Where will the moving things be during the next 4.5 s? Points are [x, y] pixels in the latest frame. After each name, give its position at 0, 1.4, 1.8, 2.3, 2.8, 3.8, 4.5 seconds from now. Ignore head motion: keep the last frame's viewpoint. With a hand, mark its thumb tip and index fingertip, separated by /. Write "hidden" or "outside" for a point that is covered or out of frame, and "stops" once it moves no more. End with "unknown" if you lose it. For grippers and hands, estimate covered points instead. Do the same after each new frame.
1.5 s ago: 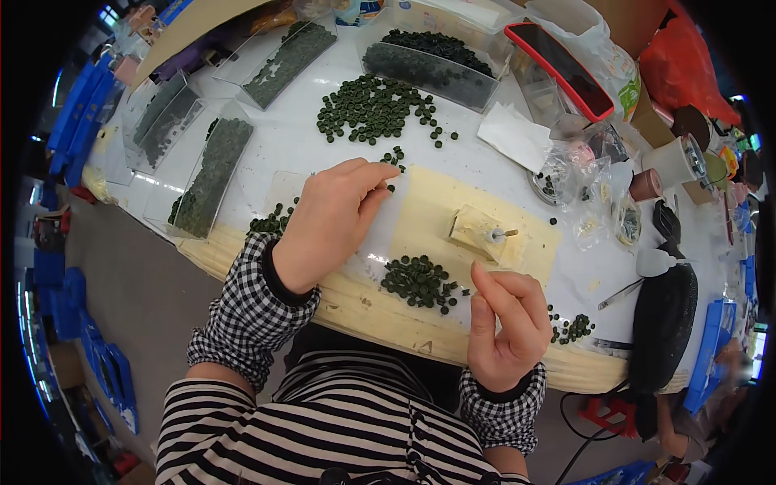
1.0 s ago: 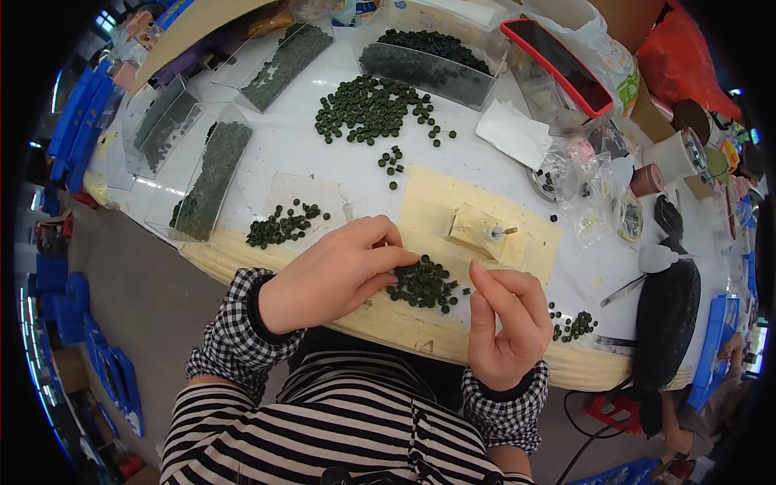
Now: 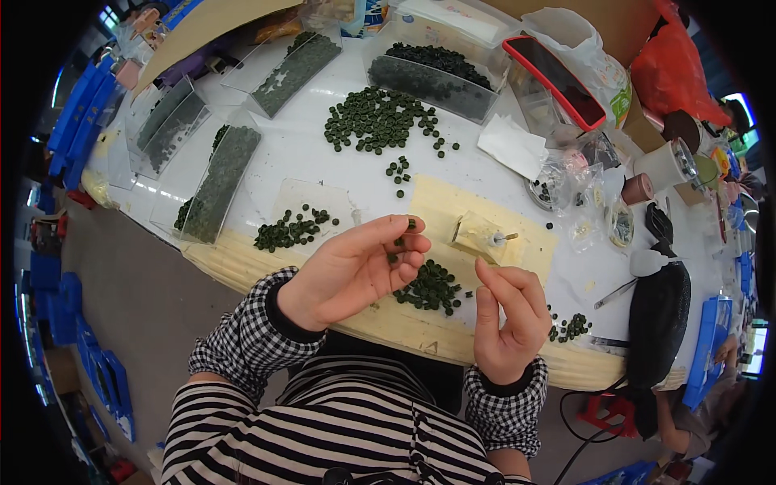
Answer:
thin wooden-handled glue needle: [510, 236] [510, 236] [510, 236] [510, 236] [517, 261] [521, 252] [511, 233]
small dark green bead: [411, 224] [434, 239] [471, 245] [462, 245] [462, 256] [463, 257] [460, 250]
left hand: [395, 219]/[417, 226] [418, 236]/[432, 231] [455, 241]/[474, 231] [446, 240]/[471, 234] [449, 238]/[471, 263] [451, 238]/[469, 266] [455, 247]/[465, 246]
right hand: [479, 286]/[482, 261] outside outside [520, 249]/[531, 235] [527, 260]/[538, 254] [545, 253]/[543, 248] [491, 269]/[504, 242]

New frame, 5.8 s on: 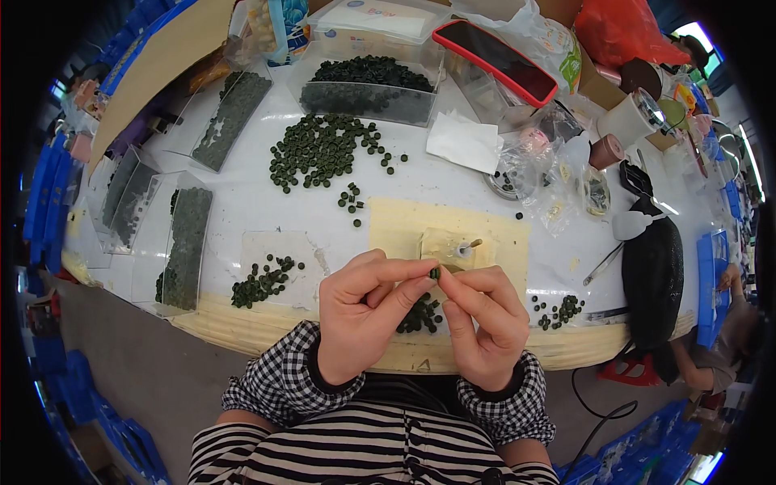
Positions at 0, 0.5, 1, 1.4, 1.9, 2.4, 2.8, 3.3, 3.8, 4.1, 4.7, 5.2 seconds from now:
left hand: [425, 285]/[431, 260] [425, 287]/[435, 262] [427, 289]/[437, 263] [431, 290]/[433, 259] [432, 297]/[434, 271] [432, 297]/[435, 275] [431, 298]/[432, 277] [425, 286]/[440, 255] [429, 288]/[435, 256] [428, 289]/[432, 264] [428, 290]/[434, 263] [427, 294]/[441, 260]

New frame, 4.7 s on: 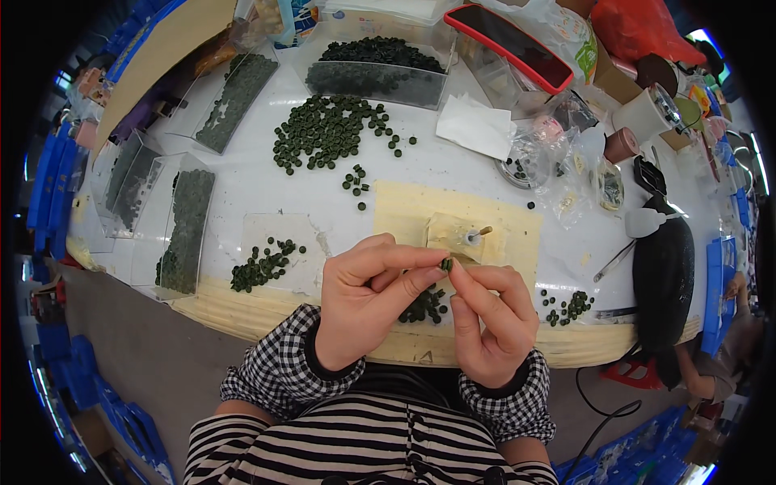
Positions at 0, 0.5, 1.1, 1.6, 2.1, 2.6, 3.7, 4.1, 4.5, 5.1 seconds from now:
thin wooden-handled glue needle: [484, 230] [484, 230] [484, 230] [484, 230] [484, 230] [484, 230] [492, 267] [488, 265] [486, 265] [482, 262]
small dark green bead: [446, 264] [451, 264] [450, 263] [386, 234] hidden hidden hidden hidden hidden hidden
left hand: [434, 278]/[441, 250] [432, 282]/[448, 247] [433, 282]/[449, 253] [379, 239]/[381, 228] [306, 182]/[315, 163] [394, 244]/[427, 255] [423, 249]/[444, 257] [425, 256]/[451, 241] [425, 258]/[451, 246] [426, 258]/[454, 248]
right hand: [450, 294]/[452, 264] [451, 292]/[453, 262] [452, 295]/[456, 261] [461, 286]/[462, 262] [460, 289]/[458, 265] [512, 244]/[516, 214] [528, 265]/[524, 255] [530, 264]/[523, 252] [503, 261]/[508, 255] [486, 257]/[495, 251]

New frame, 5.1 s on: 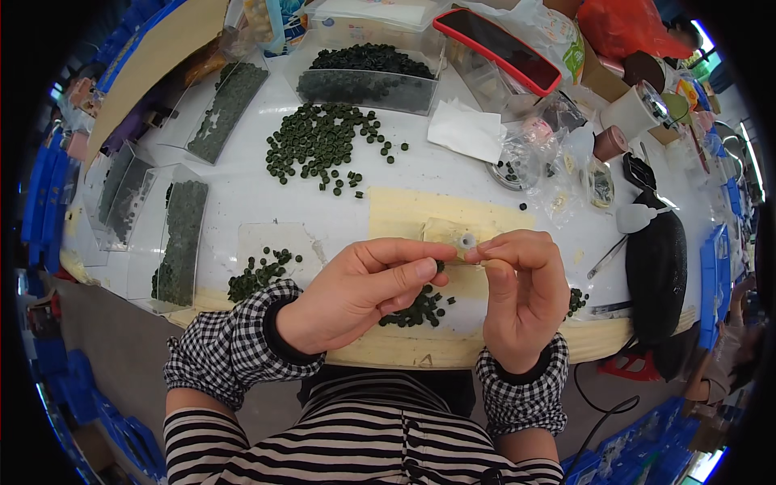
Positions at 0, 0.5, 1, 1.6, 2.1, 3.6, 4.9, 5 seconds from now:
thin wooden-handled glue needle: [478, 264] [475, 240] [480, 237] stops
left hand: [422, 263]/[449, 252] [416, 259]/[434, 252] [420, 271]/[428, 250] [419, 277]/[433, 247] [419, 277]/[435, 252] [417, 276]/[432, 254] [287, 157]/[303, 136] [284, 155]/[306, 135]
right hand: [481, 260]/[490, 254] [483, 238]/[495, 236] [459, 285]/[461, 258] [445, 289]/[444, 255] [443, 292]/[441, 255] [444, 297]/[438, 264] [511, 263]/[506, 241] [504, 260]/[507, 239]

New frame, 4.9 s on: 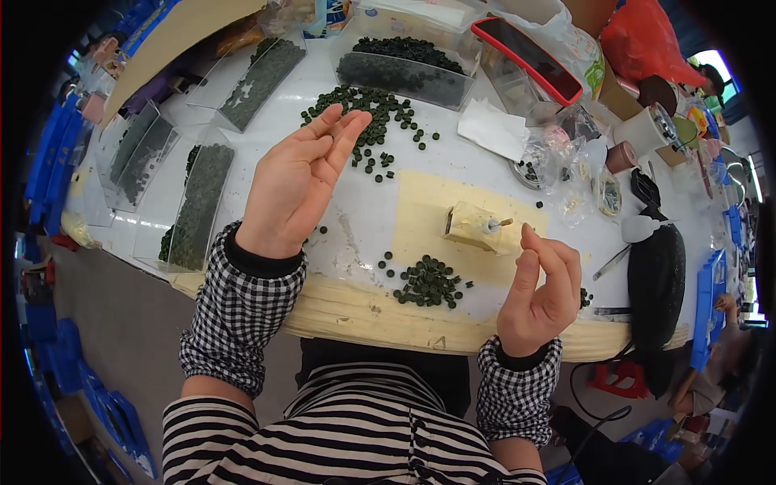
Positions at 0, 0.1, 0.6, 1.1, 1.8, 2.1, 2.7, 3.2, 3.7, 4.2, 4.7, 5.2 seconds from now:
thin wooden-handled glue needle: [504, 223] [504, 223] [504, 223] [504, 223] [504, 223] [504, 223] [504, 223] [498, 243] [497, 243] [518, 229] [504, 230] [504, 230]
left hand: [324, 129]/[340, 113] [323, 126]/[344, 112] [421, 194]/[445, 204] [445, 247]/[467, 237] [440, 248]/[459, 238] [441, 246]/[462, 237] [438, 239]/[459, 229] [443, 247]/[463, 236] [443, 249]/[464, 238] [443, 248]/[461, 235] [441, 260]/[453, 232] [443, 260]/[447, 238]
right hand: [530, 252]/[526, 230] [524, 248]/[529, 227] [519, 239]/[526, 217] [491, 255]/[497, 238] [467, 267]/[474, 250] [467, 267]/[474, 250] [507, 232]/[517, 211] [514, 241]/[515, 231] [505, 242]/[502, 233] [533, 228]/[536, 226] [512, 244]/[523, 222] [460, 277]/[462, 244]

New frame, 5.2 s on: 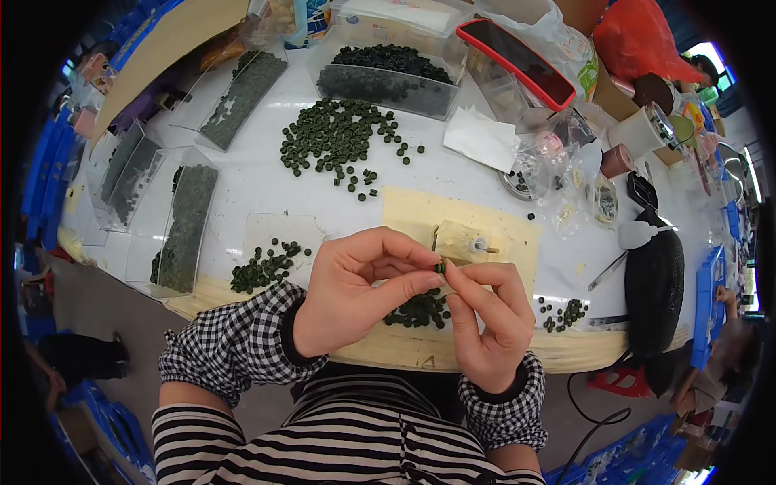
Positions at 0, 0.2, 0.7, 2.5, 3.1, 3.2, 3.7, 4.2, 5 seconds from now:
small dark green bead: [440, 268] [444, 268] [442, 271] [445, 272] [442, 278] [442, 278] [437, 294] [435, 298] [419, 224]
left hand: [428, 283]/[432, 260] [429, 284]/[438, 256] [423, 279]/[437, 261] [427, 281]/[439, 260] [429, 285]/[442, 264] [428, 284]/[443, 263] [430, 300]/[435, 283] [427, 302]/[434, 287] [409, 235]/[411, 219]
right hand: [447, 297]/[447, 266] [451, 296]/[451, 264] [444, 299]/[445, 269] [449, 300]/[450, 271] [448, 300]/[452, 268] [447, 300]/[451, 267] [459, 300]/[465, 268] stops

